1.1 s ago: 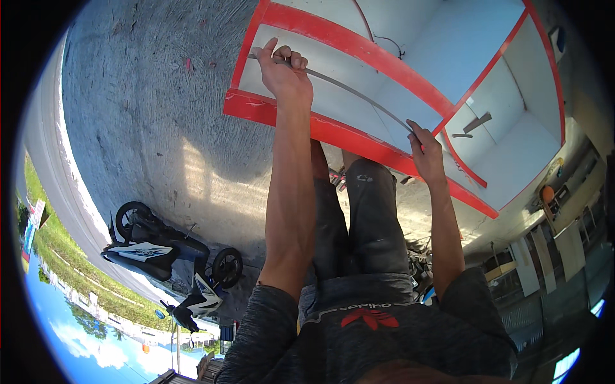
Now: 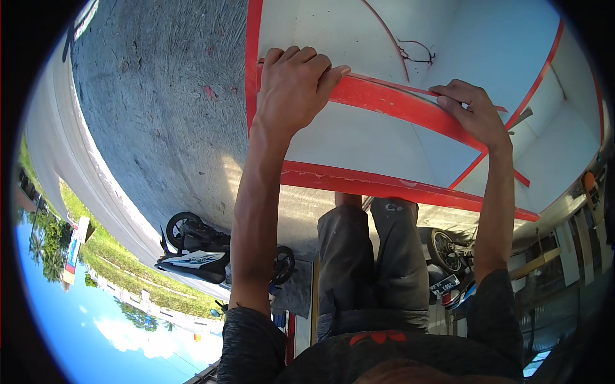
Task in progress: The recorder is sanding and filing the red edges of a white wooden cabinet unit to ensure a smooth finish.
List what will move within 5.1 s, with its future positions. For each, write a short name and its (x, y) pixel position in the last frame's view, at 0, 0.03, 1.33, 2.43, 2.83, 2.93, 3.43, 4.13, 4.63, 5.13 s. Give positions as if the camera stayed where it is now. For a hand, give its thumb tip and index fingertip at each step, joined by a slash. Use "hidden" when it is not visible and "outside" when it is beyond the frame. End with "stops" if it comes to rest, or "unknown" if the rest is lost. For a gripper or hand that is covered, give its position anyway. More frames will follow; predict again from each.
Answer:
long red edging strip with grey back: (380, 83) (381, 81) (394, 94) (380, 99) (380, 99) (380, 99) (380, 99) (380, 99) (380, 99) hidden
long red edging strip with grey back: (384, 26) (384, 26) (384, 26) (384, 26) (386, 28) (398, 26) (353, 5) (407, 62) (414, 76) (405, 96)
left hand: (343, 71)/(329, 68) (342, 71)/(328, 68) (320, 67)/(303, 70) (331, 82)/(324, 67) (353, 93)/(339, 74) (358, 93)/(344, 73) (351, 89)/(342, 64) (377, 67)/(354, 53) (373, 74)/(347, 76) (348, 75)/(326, 76)
right hand: (442, 99)/(436, 88) (442, 99)/(436, 89) (432, 111)/(435, 113) (424, 40)/(424, 35) (390, 28)/(398, 24) (398, 31)/(403, 27) (438, 50)/(426, 38) (433, 75)/(421, 64) (421, 83)/(409, 65) (430, 114)/(430, 104)

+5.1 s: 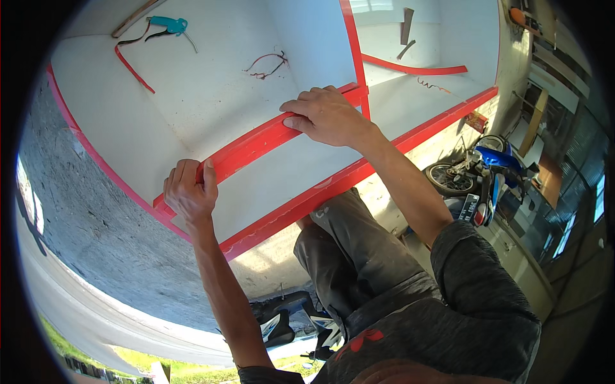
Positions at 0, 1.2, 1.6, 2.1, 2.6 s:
long red edging strip with grey back: (264, 126) (292, 136) (321, 171) (311, 180) (312, 157)
left hand: (209, 159)/(200, 171) (231, 189)/(224, 192) (273, 203)/(275, 197) (266, 208)/(273, 194) (262, 210)/(269, 198)
right hand: (291, 121)/(288, 110) (328, 137)/(323, 132) (344, 166)/(344, 164) (355, 170)/(354, 168) (355, 161)/(349, 160)

